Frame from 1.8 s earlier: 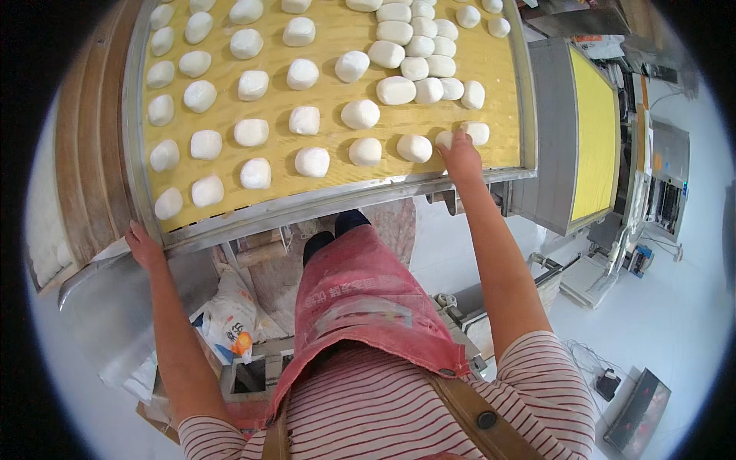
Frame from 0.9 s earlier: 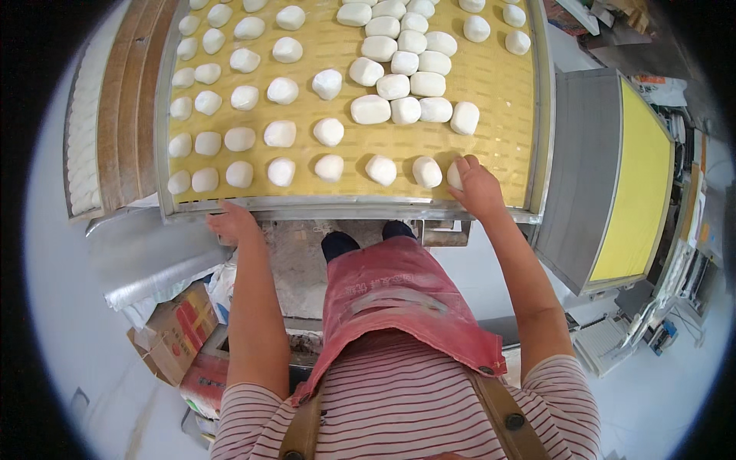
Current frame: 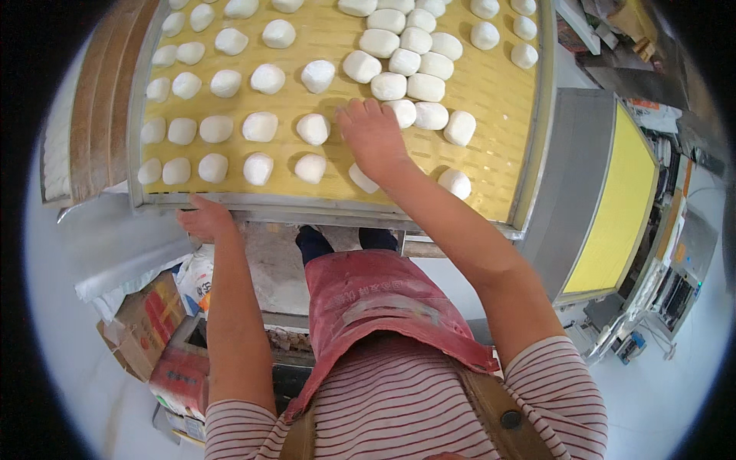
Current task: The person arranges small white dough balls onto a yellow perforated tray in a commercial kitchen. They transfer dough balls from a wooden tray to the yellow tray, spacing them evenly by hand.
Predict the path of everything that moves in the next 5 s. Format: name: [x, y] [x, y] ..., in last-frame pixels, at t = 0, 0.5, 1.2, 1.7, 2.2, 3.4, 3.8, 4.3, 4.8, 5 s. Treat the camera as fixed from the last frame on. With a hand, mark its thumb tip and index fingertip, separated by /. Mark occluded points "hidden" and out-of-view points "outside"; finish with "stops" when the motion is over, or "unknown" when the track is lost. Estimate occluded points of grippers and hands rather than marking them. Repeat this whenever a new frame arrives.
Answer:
white dough ball: [354, 114] [494, 183] [494, 192] stops
white dough ball: [460, 128] [460, 128] [460, 128] [460, 128] [473, 131] [508, 159] stops
white dough ball: [430, 115] [430, 115] [430, 115] [430, 115] [430, 115] [431, 117] [451, 127] [515, 121] stops
right hand: [353, 137]/[344, 120] [484, 186]/[494, 170] [484, 193]/[490, 173] [450, 195]/[454, 169] [459, 144]/[482, 119] [420, 148]/[424, 116] [449, 140]/[455, 119] [510, 129]/[515, 112] [413, 137]/[408, 102] [400, 147]/[400, 115]

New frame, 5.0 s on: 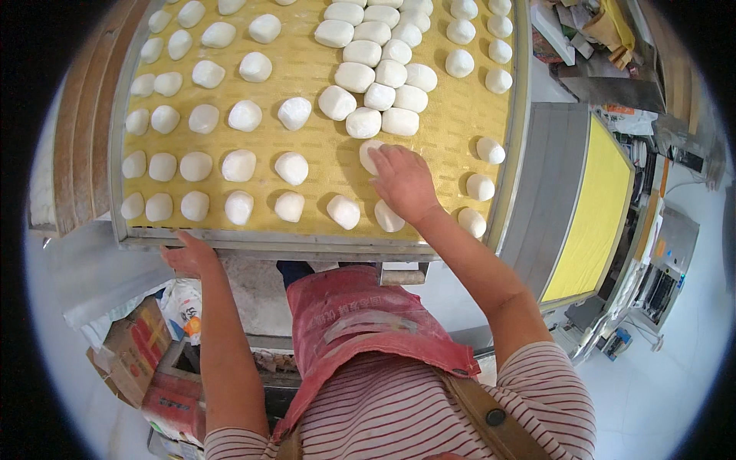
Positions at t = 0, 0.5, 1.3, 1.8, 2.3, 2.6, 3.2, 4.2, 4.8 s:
white dough ball: [374, 156] [476, 117] [493, 113] stops
white dough ball: [400, 122] [400, 122] [400, 122] [389, 152] [438, 174] [438, 173] hidden [441, 175] [441, 175]
white dough ball: [411, 99] [411, 99] [411, 99] [411, 99] [411, 99] [411, 99] [399, 123] [445, 132] [449, 136]
white dough ball: [420, 77] [420, 77] [420, 77] [420, 77] [420, 77] [420, 77] [420, 77] [420, 77] [450, 98]
right hand: [376, 181]/[375, 149] [467, 128]/[479, 105] [451, 117]/[456, 90] [390, 165]/[390, 137] [431, 183]/[443, 163] [432, 181]/[443, 163] [399, 135]/[408, 105] [436, 129]/[450, 107] [445, 106]/[458, 79]

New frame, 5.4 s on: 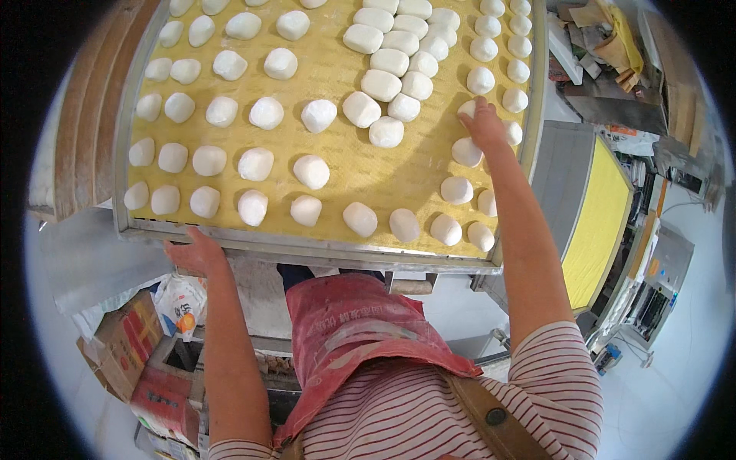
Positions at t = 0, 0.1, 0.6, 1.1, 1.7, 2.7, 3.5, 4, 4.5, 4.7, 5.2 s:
white dough ball: [386, 131] [386, 131] [380, 157] [412, 184] hidden [410, 183] stops
white dough ball: [361, 109] [361, 109] [361, 109] [361, 109] [361, 109] [363, 167] stops
white dough ball: [404, 108] [404, 108] [404, 108] [404, 108] [404, 108] [404, 108] [428, 134] [436, 137] stops
white dough ball: [381, 85] [381, 85] [381, 85] [381, 85] [381, 85] [381, 85] [381, 85] [376, 83] [372, 118] stops
right hand: [460, 115]/[479, 100] [458, 114]/[476, 97] [383, 165]/[373, 146] [407, 197]/[410, 170] [384, 161]/[377, 132] [359, 181]/[365, 160] [423, 138]/[438, 121] [378, 105]/[375, 77] [380, 134]/[379, 103] [368, 133]/[371, 107] [358, 133]/[367, 106]

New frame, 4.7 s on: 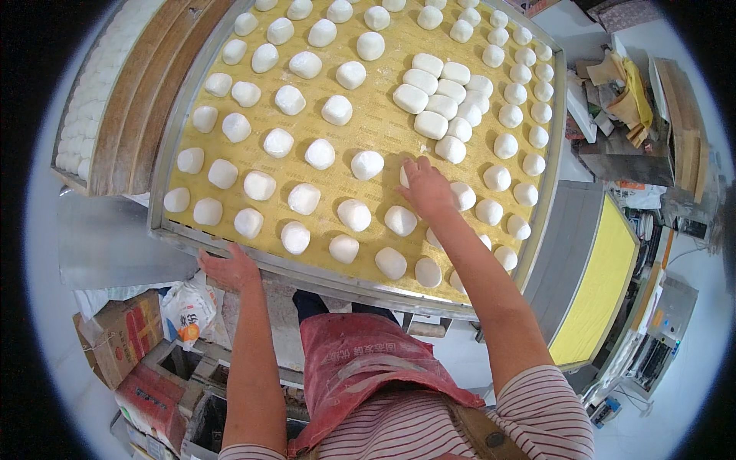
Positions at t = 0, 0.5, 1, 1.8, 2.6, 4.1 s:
white dough ball: [411, 99] [411, 99] [411, 99] [401, 104] [381, 125] [386, 128]
white dough ball: [431, 124] [431, 124] [431, 124] [431, 124] [431, 124] [421, 135]
right hand: [406, 186]/[411, 162] [398, 185]/[409, 162] [356, 216]/[347, 205] [401, 118]/[404, 95] [373, 135]/[384, 114] [418, 146]/[424, 126]

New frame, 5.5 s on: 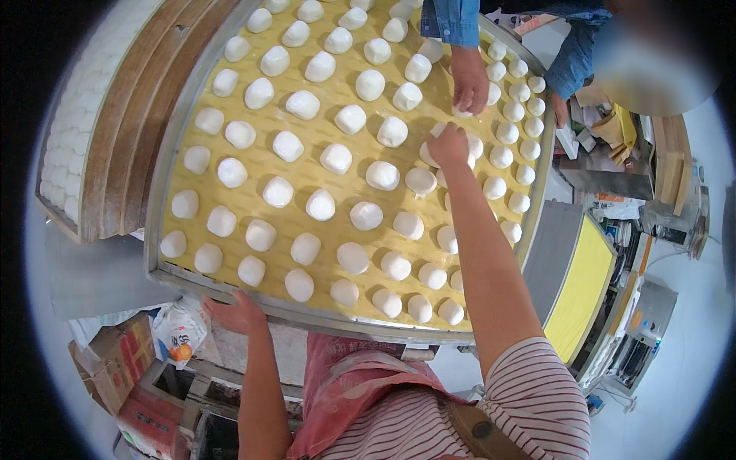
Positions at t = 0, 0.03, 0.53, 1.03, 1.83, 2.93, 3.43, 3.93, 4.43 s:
white dough ball: [440, 133] [438, 132] [433, 117] [430, 115] [439, 119] [439, 119] [439, 119] [439, 119] hidden
white dough ball: [447, 181] [447, 181] [447, 181] [447, 181] hidden [454, 167] [445, 198] [438, 194] hidden
left hand: [231, 292]/[203, 295] [232, 293]/[203, 296] [235, 297]/[206, 302] [235, 297]/[205, 301] [232, 295]/[203, 300] [229, 293]/[200, 299] [228, 289]/[199, 294] [217, 278]/[193, 285] [436, 319]/[436, 300]
right hand: [431, 135]/[447, 126] [427, 134]/[445, 125] [429, 123]/[448, 103] [427, 122]/[439, 101] [420, 157]/[431, 133] [448, 174]/[459, 152] [442, 210]/[447, 190] [473, 292]/[486, 277] [432, 397]/[439, 394]

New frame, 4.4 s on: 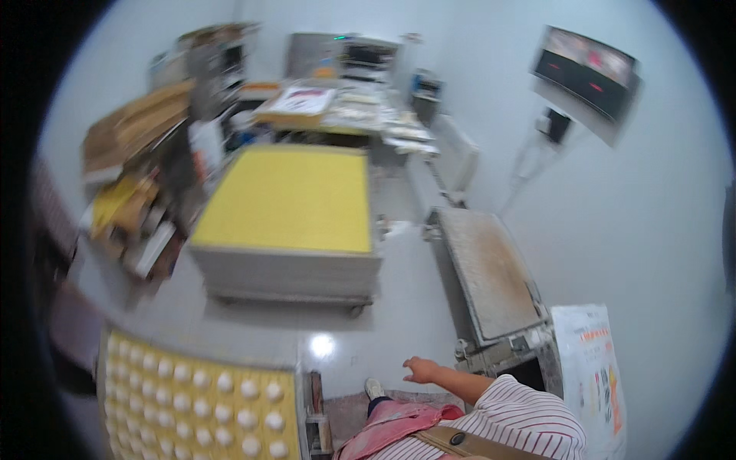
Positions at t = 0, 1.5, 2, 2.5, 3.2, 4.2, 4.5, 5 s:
left hand: [304, 420]/[292, 417] [362, 229]/[357, 230] [400, 209]/[393, 211] [424, 199]/[417, 202] [414, 197]/[408, 200] [432, 187]/[425, 191] [404, 226]/[397, 233] [381, 245]/[379, 255]
right hand: [405, 381]/[405, 367] [411, 300]/[419, 300] [439, 281]/[445, 282] [470, 274]/[477, 278] [461, 274]/[467, 277] [471, 241]/[477, 247] [467, 234]/[472, 234] [425, 203]/[427, 203]

